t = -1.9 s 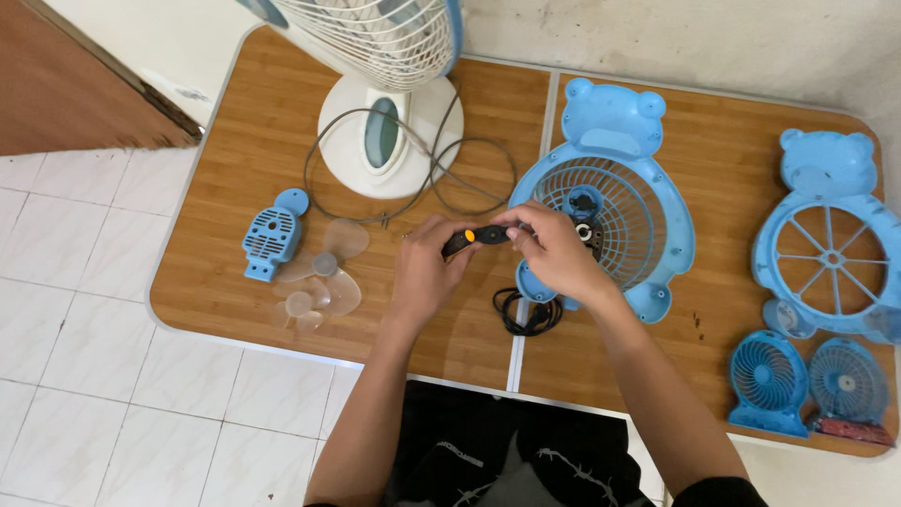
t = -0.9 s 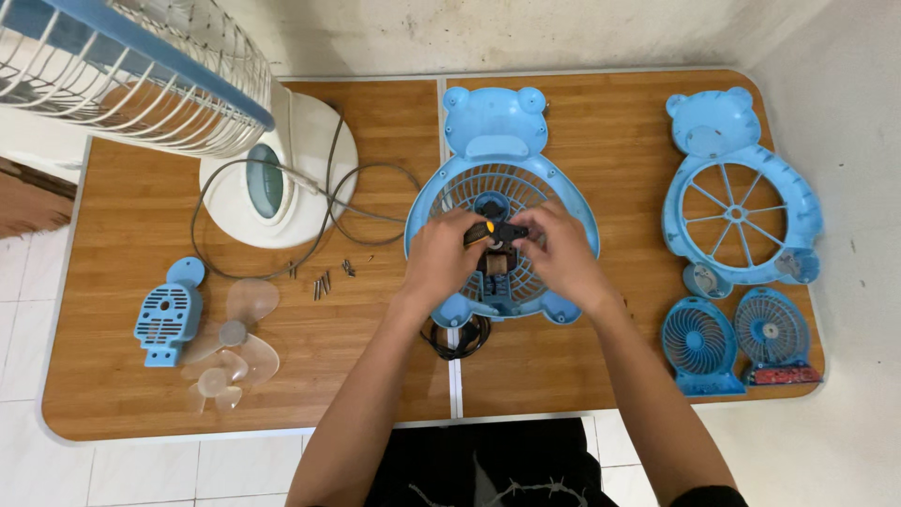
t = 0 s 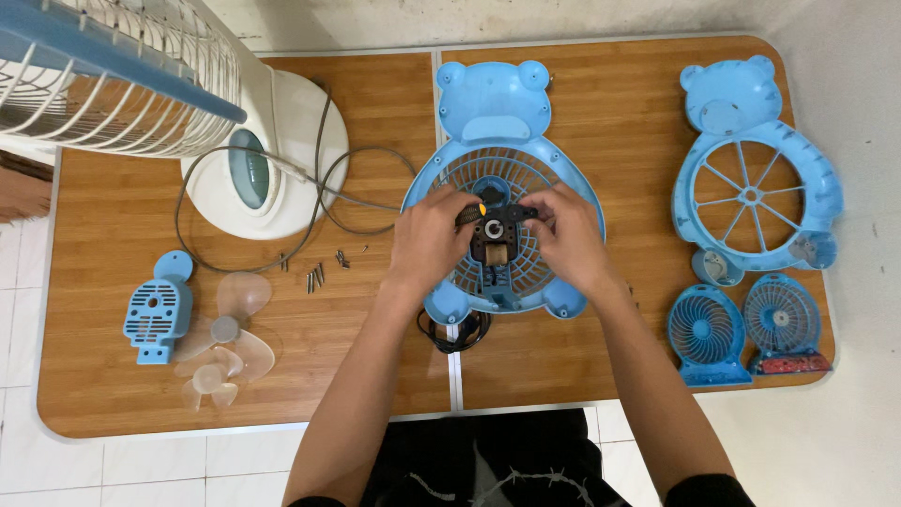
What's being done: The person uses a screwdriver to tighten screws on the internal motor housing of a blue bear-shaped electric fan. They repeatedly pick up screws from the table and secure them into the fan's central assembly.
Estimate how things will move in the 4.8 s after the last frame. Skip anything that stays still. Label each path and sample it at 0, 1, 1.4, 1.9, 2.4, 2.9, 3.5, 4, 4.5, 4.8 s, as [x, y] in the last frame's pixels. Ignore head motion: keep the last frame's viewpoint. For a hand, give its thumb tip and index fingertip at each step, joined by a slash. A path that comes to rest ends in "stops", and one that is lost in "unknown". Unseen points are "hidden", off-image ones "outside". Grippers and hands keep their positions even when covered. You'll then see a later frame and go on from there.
black motor bracket: [508, 214] [499, 225] [498, 226] stops
left hand: [474, 221]/[478, 203] [476, 240]/[476, 222] [475, 241]/[471, 227] [466, 226]/[471, 224] [467, 225]/[470, 222] [469, 233]/[469, 225] [470, 230]/[473, 224] [469, 230]/[464, 212] [467, 227]/[467, 209] [482, 230]/[470, 213]
right hand: [529, 223]/[525, 204] [516, 233]/[511, 217] [514, 236]/[510, 221] [512, 236]/[506, 220] [511, 233]/[501, 219] [530, 225]/[515, 214] [518, 227]/[509, 217] [517, 226]/[516, 220] [518, 227]/[516, 221] [500, 233]/[497, 222]

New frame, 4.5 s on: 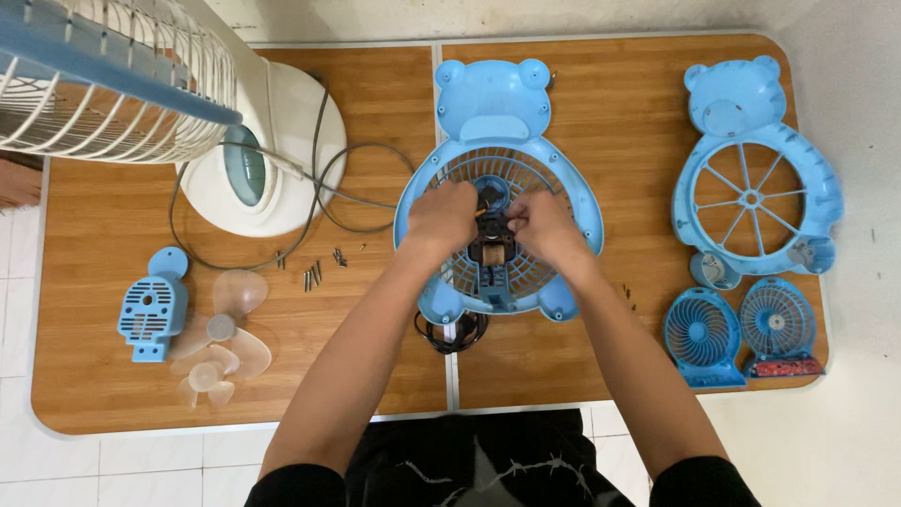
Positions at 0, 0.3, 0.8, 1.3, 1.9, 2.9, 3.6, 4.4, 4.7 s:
black and orange screwdriver: [480, 210] [480, 208] [483, 202] [485, 207] [484, 207] [484, 208] [413, 185] [255, 326] [291, 320]
left hand: [465, 223]/[464, 206] [479, 227]/[467, 210] [481, 224]/[468, 206] [482, 227]/[469, 207] [478, 228]/[469, 213] [478, 230]/[470, 213] [437, 182]/[433, 169] [274, 310]/[266, 307] [312, 303]/[302, 326]
right hand: [516, 224]/[513, 219] [497, 231]/[495, 219] [500, 223]/[495, 219] [500, 228]/[495, 223] [509, 230]/[495, 221] [497, 227]/[508, 224] [456, 206]/[471, 205] [352, 297]/[341, 287] [351, 292]/[348, 281]

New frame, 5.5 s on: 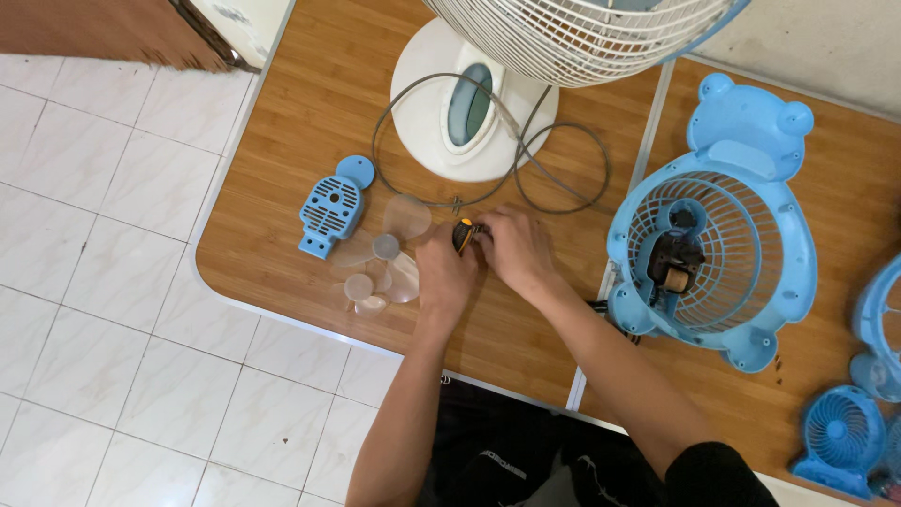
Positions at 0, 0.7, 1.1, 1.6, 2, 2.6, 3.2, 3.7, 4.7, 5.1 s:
black and orange screwdriver: [462, 234] [475, 232] [473, 227] [567, 217] [710, 212] [718, 222] [718, 226] [728, 228] [756, 244] [776, 251]
long metal screw: hidden hidden [488, 220] [589, 204] [726, 224] [710, 251] [696, 255] [698, 256] hidden hidden
left hand: [465, 239]/[462, 237] [475, 244]/[463, 238] [482, 233]/[466, 232] [597, 218]/[581, 208] [718, 224]/[721, 195] [723, 231]/[732, 196] [727, 239]/[734, 205] [735, 242]/[748, 208] [757, 256]/[785, 226] [759, 260]/[809, 236]
right hand: [480, 237]/[478, 224] [492, 229]/[488, 218] [489, 225]/[492, 218] [599, 206]/[589, 200] [729, 232]/[733, 219] [712, 255]/[714, 249] [698, 259]/[702, 254] [702, 261]/[703, 249] [711, 259]/[713, 254] [712, 262]/[714, 246]

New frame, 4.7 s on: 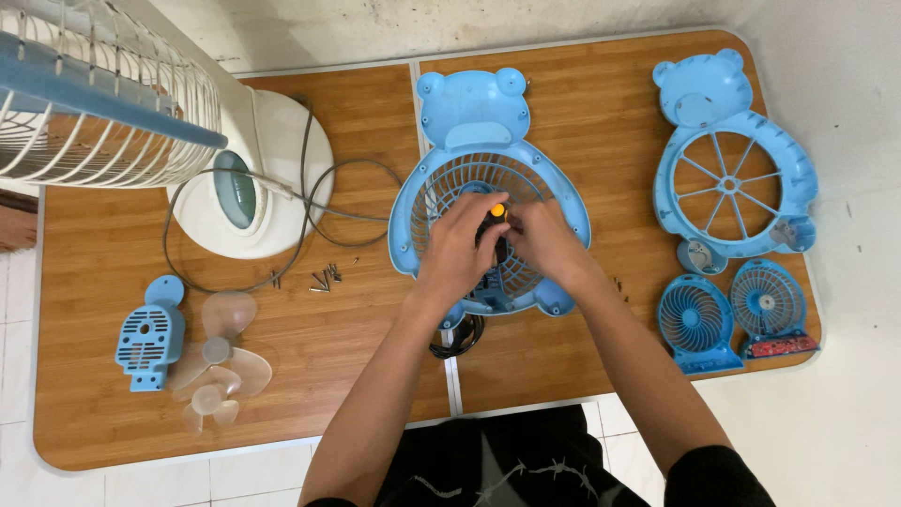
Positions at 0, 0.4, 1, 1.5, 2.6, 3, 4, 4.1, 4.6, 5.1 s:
black and orange screwdriver: [494, 217] [512, 216] [499, 214] [506, 217] [438, 192] [447, 203] [461, 212] [455, 206] [474, 224] [472, 224]
left hand: [504, 225]/[504, 193] [508, 228]/[524, 193] [506, 221]/[509, 191] [507, 223]/[500, 173] [455, 201]/[447, 173] [460, 215]/[453, 187] [465, 223]/[466, 203] [456, 220]/[460, 195] [472, 251]/[468, 234] [468, 245]/[466, 230]
right hand: [507, 229]/[508, 223] [510, 230]/[506, 215] [516, 220]/[504, 202] [520, 216]/[500, 201] [493, 240]/[484, 216] [495, 243]/[492, 232] [492, 242]/[478, 230] [494, 243]/[482, 233] [495, 245]/[483, 231] [506, 235]/[488, 225]

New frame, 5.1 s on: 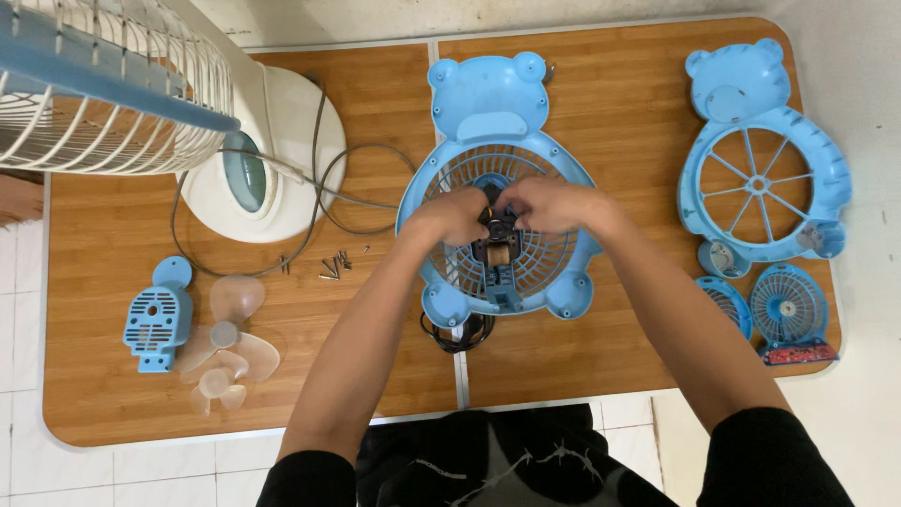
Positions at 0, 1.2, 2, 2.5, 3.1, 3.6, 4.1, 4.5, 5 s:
black and orange screwdriver: [487, 213] [502, 196] [510, 223] [518, 219] [508, 214] [519, 212] [527, 211] stops
left hand: [483, 235]/[481, 219] [511, 210]/[511, 174] [513, 230]/[524, 206] [523, 226]/[535, 195] [529, 224]/[512, 202] [512, 217]/[528, 194] [525, 217]/[519, 179] [535, 223]/[521, 198] [528, 222]/[530, 195]
right hand: [522, 226]/[503, 214] [519, 231]/[512, 225] [517, 226]/[514, 223] [521, 223]/[504, 220] [521, 226]/[513, 216] [540, 205]/[526, 196] [548, 211]/[524, 197] [529, 213]/[545, 202] [534, 216]/[535, 205]

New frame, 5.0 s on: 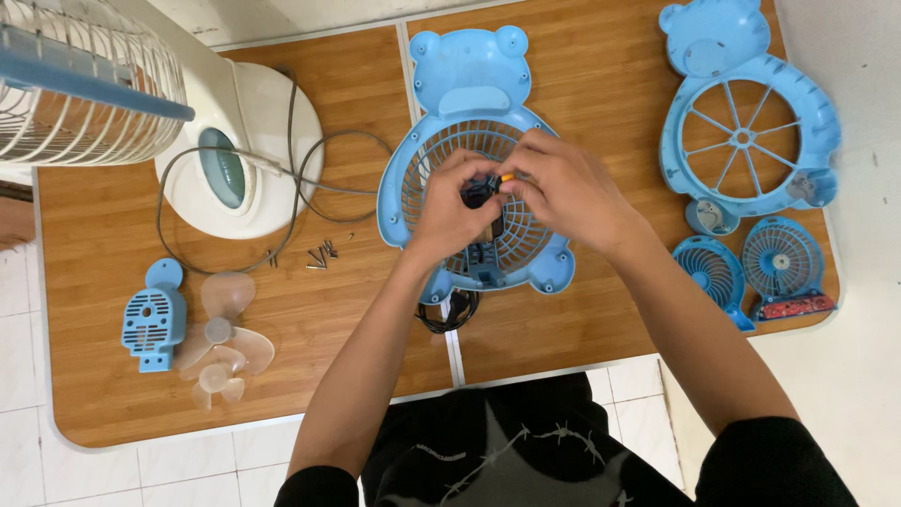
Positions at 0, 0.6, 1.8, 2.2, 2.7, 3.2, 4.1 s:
black and orange screwdriver: [500, 183] [502, 185] [506, 180] [503, 179] [470, 157] [405, 187] [307, 274]
left hand: [504, 197]/[503, 170] [507, 195]/[507, 169] [514, 193]/[505, 171] [505, 196]/[511, 165] [478, 164]/[482, 144] [424, 196]/[416, 178] [316, 282]/[304, 266]
right hand: [507, 189]/[506, 178] [516, 185]/[500, 176] [503, 186]/[525, 175] [513, 184]/[511, 170] [513, 170]/[515, 164] [450, 204]/[440, 189] [330, 272]/[322, 265]

